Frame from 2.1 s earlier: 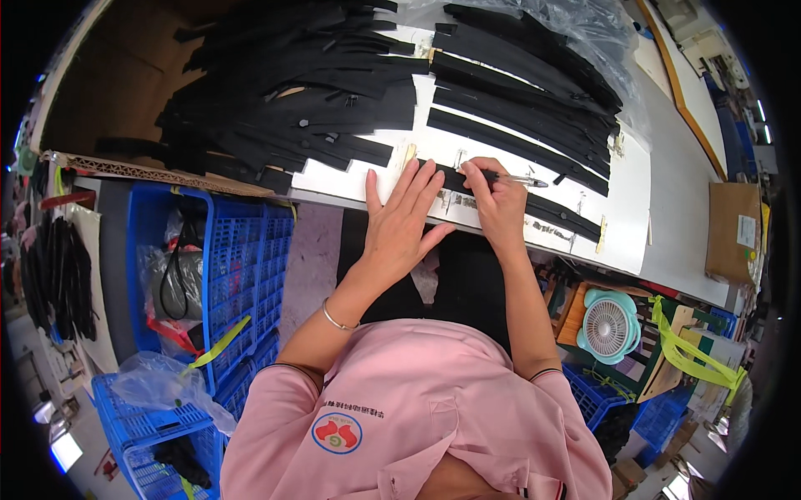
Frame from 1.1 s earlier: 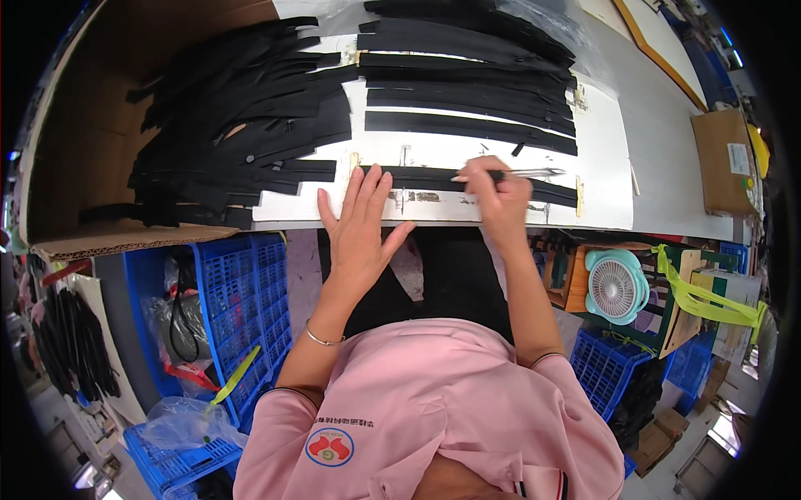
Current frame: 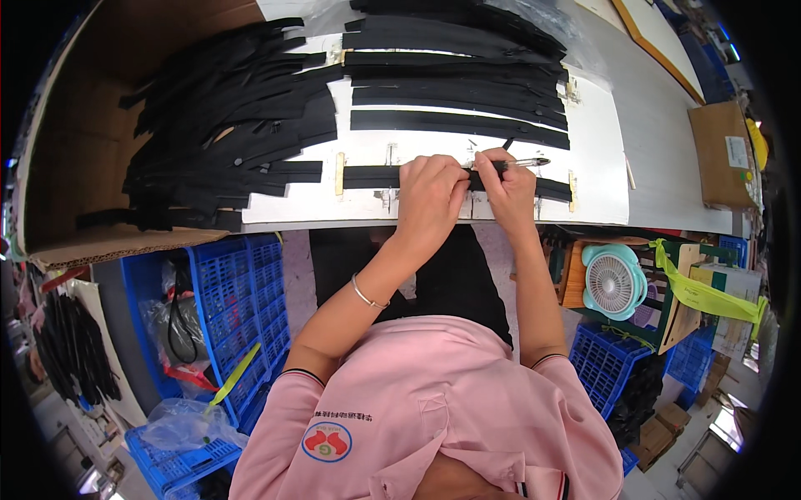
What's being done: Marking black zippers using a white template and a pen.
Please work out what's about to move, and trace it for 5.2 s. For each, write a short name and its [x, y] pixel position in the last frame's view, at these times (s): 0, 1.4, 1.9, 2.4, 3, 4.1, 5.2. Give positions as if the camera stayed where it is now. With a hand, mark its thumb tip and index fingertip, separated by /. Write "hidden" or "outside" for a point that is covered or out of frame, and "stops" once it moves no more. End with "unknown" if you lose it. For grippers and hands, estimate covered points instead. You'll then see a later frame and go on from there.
pen with black grip: [508, 164] [583, 185] [571, 187] [566, 184] [595, 198] [525, 247] [569, 222]
black zipper: [458, 179] [460, 182] [458, 182] [450, 179] [468, 129] stops
black zipper: [235, 175] [235, 175] [235, 175] [235, 175] [235, 175] [421, 173] [452, 175]
left hand: [466, 187]/[467, 174] [506, 187]/[507, 180] [524, 192]/[527, 184] [520, 193]/[524, 181] [513, 161]/[509, 131] [504, 198]/[508, 172] [402, 213]/[380, 175]
right hand: [478, 158]/[478, 163] [554, 170]/[545, 174] [549, 173]/[540, 177] [542, 179]/[536, 187] [572, 179]/[560, 180] [517, 206]/[529, 185] [553, 188]/[554, 172]

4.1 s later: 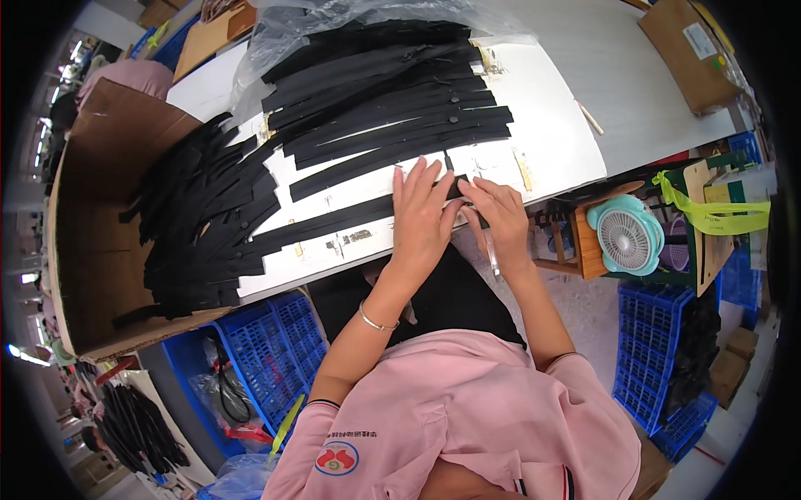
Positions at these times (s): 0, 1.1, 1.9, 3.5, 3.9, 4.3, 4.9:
pen with black grip: [488, 245] [527, 202] [378, 191] [449, 164] [446, 169] [456, 190] [510, 227]
black zipper: [350, 216] [385, 205] [400, 202] [403, 198] stops
left hand: [454, 203]/[449, 176] [365, 251]/[333, 224] [367, 248]/[335, 223] [373, 236]/[345, 212] [404, 207]/[400, 201] [404, 209]/[398, 203] [440, 197]/[443, 179]
right hand: [469, 206]/[467, 183] [498, 174]/[493, 157] [345, 204]/[352, 203] [413, 173]/[418, 178] [414, 182]/[418, 187] [423, 192]/[423, 196] [496, 189]/[497, 170]

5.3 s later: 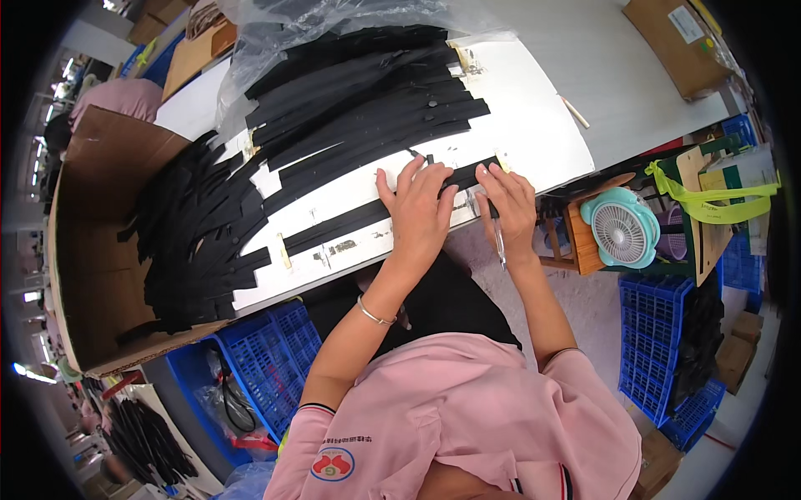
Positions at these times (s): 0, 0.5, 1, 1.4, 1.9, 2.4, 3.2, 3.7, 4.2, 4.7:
pen with black grip: [497, 230] [506, 160] [500, 165] [501, 164] [532, 168] [469, 231] [343, 441] [446, 256] [507, 232] [513, 224]
black zipper: [390, 207] [389, 206] [385, 208] [382, 207] [389, 180] [379, 153] stops
black zipper: [203, 279] [203, 279] [203, 279] [203, 279] [203, 279] [203, 279] [223, 274] [312, 240] [372, 215] [375, 211]
left hand: [454, 191]/[451, 175] [455, 190]/[453, 181] [455, 192]/[453, 181] [454, 189]/[451, 178] [443, 192]/[432, 161] [307, 228]/[303, 206] [293, 239]/[289, 221] [418, 226]/[401, 189] [368, 254]/[330, 223] [296, 352]/[317, 351]
right hand: [481, 193]/[482, 173] [473, 162]/[469, 164] [467, 162]/[466, 166] [468, 170]/[467, 176] [496, 163]/[489, 175] [420, 233]/[411, 234] [325, 472]/[330, 465] [426, 233]/[430, 205] [492, 199]/[498, 175] [505, 190]/[507, 177]

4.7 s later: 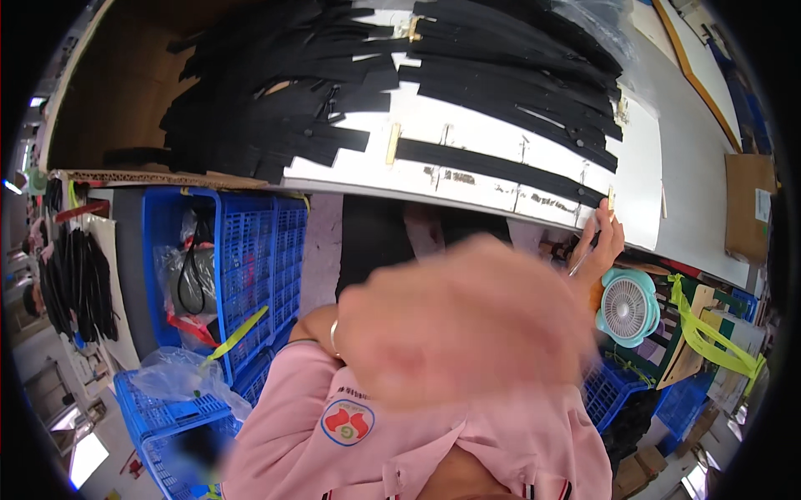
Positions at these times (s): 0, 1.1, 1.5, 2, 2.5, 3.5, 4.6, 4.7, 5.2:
pen with black grip: [584, 254] [578, 265] [583, 263] [588, 252] [509, 156] [492, 158] [564, 178] stops
left hand: [479, 266]/[509, 277] outside [476, 220]/[481, 180] [448, 199]/[441, 159] [450, 199]/[443, 159] [447, 197]/[441, 160] [504, 193]/[506, 173] [513, 186]/[516, 175] [510, 182]/[513, 176]
right hand: [594, 225]/[603, 216] [588, 225]/[593, 220] [593, 224]/[598, 218] [581, 204]/[586, 184] [467, 143]/[467, 145] [455, 156]/[455, 163] [534, 161]/[530, 169] [532, 162]/[530, 170] [528, 172]/[525, 179]

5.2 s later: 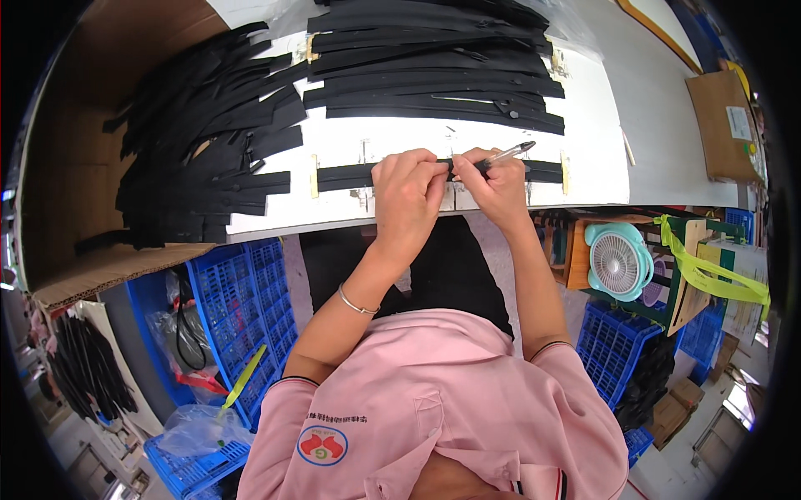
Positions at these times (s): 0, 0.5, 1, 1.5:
pen with black grip: [496, 159] [586, 160] [569, 163] [558, 161]
left hand: [442, 176]/[442, 170] [435, 177]/[437, 172] [513, 177]/[514, 166] [512, 175]/[514, 163]
right hand: [458, 160]/[458, 168] [549, 147]/[537, 157] [536, 150]/[527, 158] [529, 150]/[525, 158]

